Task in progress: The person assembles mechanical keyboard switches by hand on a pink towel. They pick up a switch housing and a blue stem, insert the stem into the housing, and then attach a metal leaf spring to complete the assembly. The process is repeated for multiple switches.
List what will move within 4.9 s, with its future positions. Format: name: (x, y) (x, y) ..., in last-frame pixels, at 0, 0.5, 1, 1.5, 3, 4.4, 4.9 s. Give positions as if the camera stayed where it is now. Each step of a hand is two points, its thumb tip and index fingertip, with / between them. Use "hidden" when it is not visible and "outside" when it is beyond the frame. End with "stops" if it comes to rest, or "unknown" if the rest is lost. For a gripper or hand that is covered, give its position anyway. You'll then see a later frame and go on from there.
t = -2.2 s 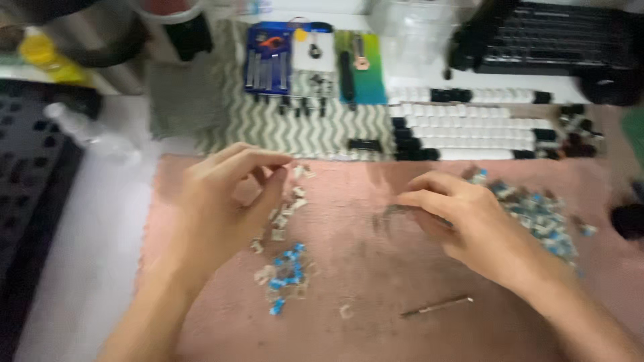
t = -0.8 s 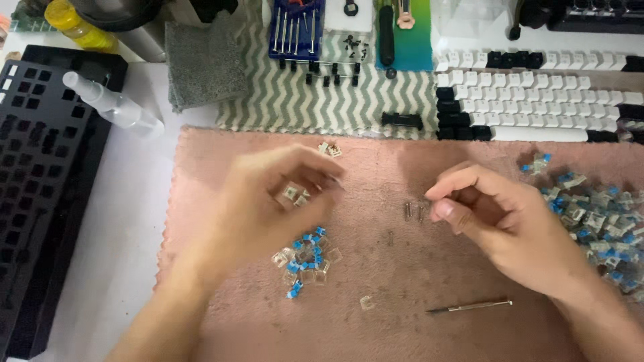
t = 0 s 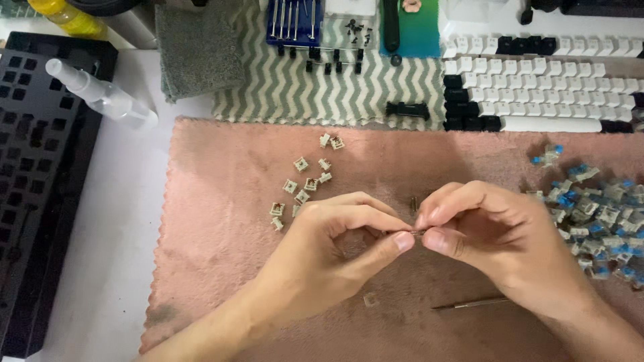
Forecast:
beige switch bottom housing: hidden hidden (387, 257) hidden (388, 229) (382, 229) (381, 228)
small metal coil spring: (418, 232) (416, 234) (412, 236) (408, 222) (397, 230) (391, 232) (390, 231)
left hand: (411, 241)/(415, 238) (404, 238)/(407, 242) (401, 229)/(406, 268) (398, 226)/(411, 236) (381, 248)/(398, 206) (371, 241)/(388, 217) (367, 240)/(386, 218)
right hand: (427, 238)/(433, 230) (430, 238)/(429, 226) (439, 237)/(440, 235) (422, 225)/(414, 205) (421, 259)/(403, 242) (410, 246)/(406, 240) (409, 244)/(405, 240)

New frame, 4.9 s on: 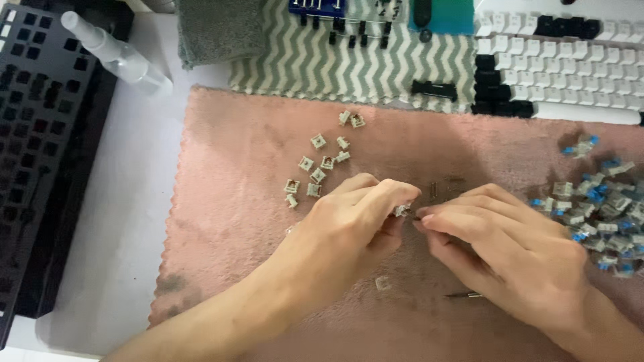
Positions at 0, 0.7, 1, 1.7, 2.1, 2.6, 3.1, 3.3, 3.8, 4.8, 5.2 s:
beige switch bottom housing: (401, 210) (404, 215) (407, 203) (350, 133) (372, 160) (418, 218) (426, 236) (427, 239) (424, 242) (426, 248) (413, 191)
small metal coil spring: (412, 213) (413, 215) hidden hidden hidden hidden (437, 229) (437, 234) hidden hidden hidden
blue switch stem: hidden hidden hidden hidden (386, 230) (463, 209) (461, 223) (454, 232) (435, 241) (434, 243) (417, 184)
left hand: (385, 222)/(408, 200) (392, 227)/(411, 203) (401, 216)/(418, 192) (355, 147)/(362, 127) (378, 180)/(384, 153) (417, 239)/(424, 216) (423, 254)/(435, 230) (422, 258)/(436, 236) (421, 262)/(435, 229) (420, 262)/(433, 219) (417, 205)/(426, 170)
right hand: (431, 228)/(427, 223) (429, 231)/(427, 225) (428, 229)/(422, 217) (393, 215)/(313, 203) (394, 233)/(387, 225) (477, 218)/(465, 200) (471, 227)/(471, 218) (471, 237)/(464, 229) (460, 244)/(447, 240) (460, 248)/(445, 244) (458, 230)/(476, 175)

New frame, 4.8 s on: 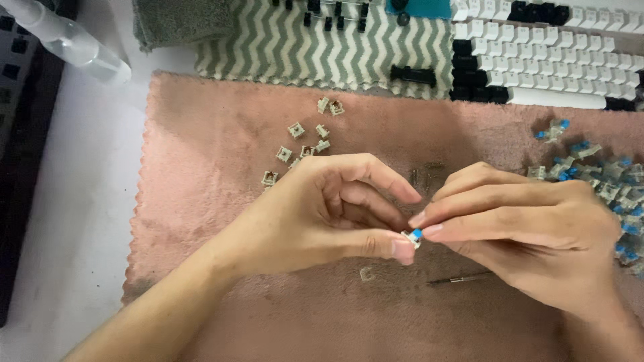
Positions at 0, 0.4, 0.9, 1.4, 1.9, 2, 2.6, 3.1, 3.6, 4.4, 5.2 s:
beige switch bottom housing: (410, 239) (395, 181) (364, 140) (384, 172) (398, 185) (399, 186) (405, 188) (414, 198) (422, 218) (424, 224) (427, 214)
blue switch stem: (417, 234) (399, 174) (365, 138) (390, 167) (405, 181) (407, 181) (411, 180) (424, 193) (435, 216) (435, 228) (442, 222)
clear switch top housing: (366, 274) (366, 274) (366, 274) (420, 236) (435, 204) (437, 196) (447, 192) (451, 196) (437, 226) (429, 227) (426, 222)
left hand: (404, 254)/(416, 210) (399, 195)/(408, 158) (369, 157)/(369, 134) (389, 191)/(398, 157) (402, 193)/(414, 176) (404, 193)/(416, 175) (406, 203)/(406, 132) (413, 218)/(416, 139) (418, 239)/(429, 147) stops
right hand: (442, 238)/(427, 235) (440, 220)/(457, 163) (373, 296)/(363, 265) (420, 254)/(418, 224) (434, 220)/(443, 188) (441, 213)/(446, 181) (448, 212)/(485, 152) (460, 206)/(463, 179) (456, 223)/(449, 216) (444, 227)/(437, 221) (441, 220)/(437, 212)

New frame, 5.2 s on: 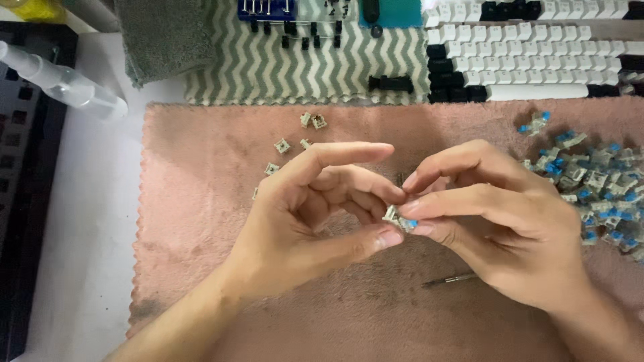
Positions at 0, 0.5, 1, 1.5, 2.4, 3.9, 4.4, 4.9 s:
beige switch bottom housing: (393, 216) (399, 212) (396, 216) (395, 223) (394, 206) (395, 208) (391, 201) (390, 200)
blue switch stem: (412, 223) (415, 211) (413, 215) (412, 221) (408, 210) (400, 210) (398, 203) (400, 202)
clear switch top housing: (406, 223) (408, 212) (406, 216) (404, 222) (403, 208) (399, 209) (396, 202) (397, 202)
left hand: (393, 242)/(389, 153) (397, 234)/(390, 210) (392, 232)/(392, 207) (388, 233)/(392, 212) (390, 218)/(392, 196) (388, 218)/(397, 200) (387, 216)/(389, 195) (383, 213)/(384, 182)
right hand: (415, 221)/(408, 213) (413, 217)/(409, 201) (409, 224)/(413, 206) (408, 227)/(410, 212) (426, 214)/(409, 201) (416, 206)/(409, 198) (403, 206)/(401, 196) (399, 211)/(409, 196)

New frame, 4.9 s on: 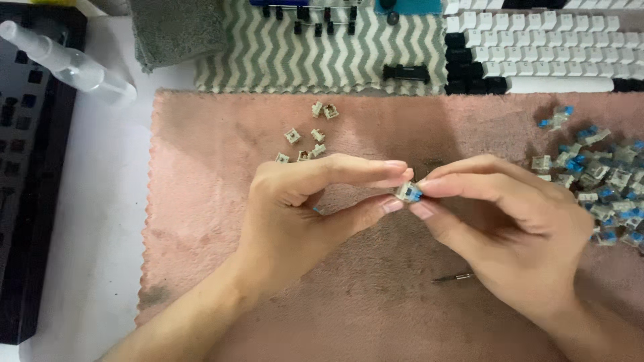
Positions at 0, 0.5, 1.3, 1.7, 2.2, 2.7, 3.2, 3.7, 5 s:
beige switch bottom housing: (404, 192) (407, 203) (399, 230) (401, 217) (398, 186) (403, 192) (483, 204) hidden hidden
blue switch stem: (416, 195) (420, 203) (409, 230) (412, 215) (411, 186) (415, 190) hidden hidden hidden
clear switch top housing: (412, 194) (415, 203) (406, 230) (407, 216) (406, 186) (410, 191) (489, 201) hidden hidden
beige switch bottom housing: (292, 136) (292, 136) (292, 136) (292, 136) (292, 136) (292, 136) (292, 136) hidden (405, 196)
left hand: (398, 205)/(400, 174) (403, 215)/(398, 176) (393, 225)/(390, 235) (401, 235)/(392, 218) (398, 211)/(401, 169) (405, 212)/(407, 181) (394, 212)/(403, 204) (299, 115)/(314, 101) (393, 192)/(410, 181)
right hand: (413, 204)/(425, 189) (419, 209)/(428, 190) (412, 237)/(413, 217) (417, 223)/(412, 206) (429, 207)/(424, 188) (432, 211)/(426, 191) (495, 216)/(494, 192) (590, 163)/(583, 128) (455, 203)/(452, 192)

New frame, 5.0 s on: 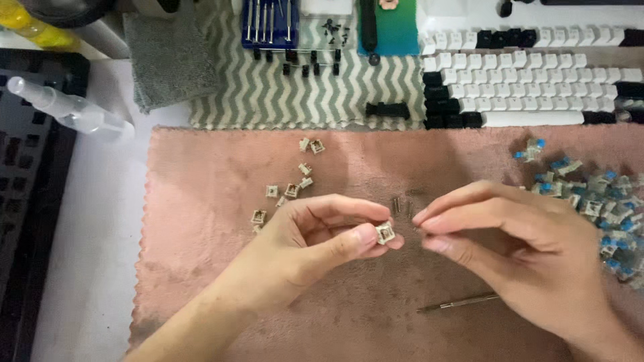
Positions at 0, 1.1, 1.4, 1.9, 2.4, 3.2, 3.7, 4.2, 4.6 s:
beige switch bottom housing: (384, 232) (390, 243) (391, 243) (334, 174) (308, 140) (308, 148) (334, 176) (345, 181) (344, 180)
small metal coil spring: (419, 231) (398, 243) (397, 244) hidden hidden hidden hidden hidden hidden
blue switch stem: hidden hidden hidden hidden hidden hidden (360, 259) (395, 261) (377, 268)
left hand: (369, 232)/(387, 220) (377, 242)/(399, 233) (377, 254)/(403, 230) (314, 182)/(339, 163) (279, 155)/(310, 128) (274, 168)/(306, 137) (304, 191)/(339, 167) (321, 188)/(351, 166) (319, 191)/(349, 166)
right hand: (428, 242)/(424, 232) (409, 253)/(403, 244) (405, 255)/(398, 237) (406, 229)/(402, 219) (322, 265)/(313, 254) (308, 264)/(284, 254) (388, 266)/(364, 263) (393, 277)/(378, 253) (383, 281)/(370, 260)

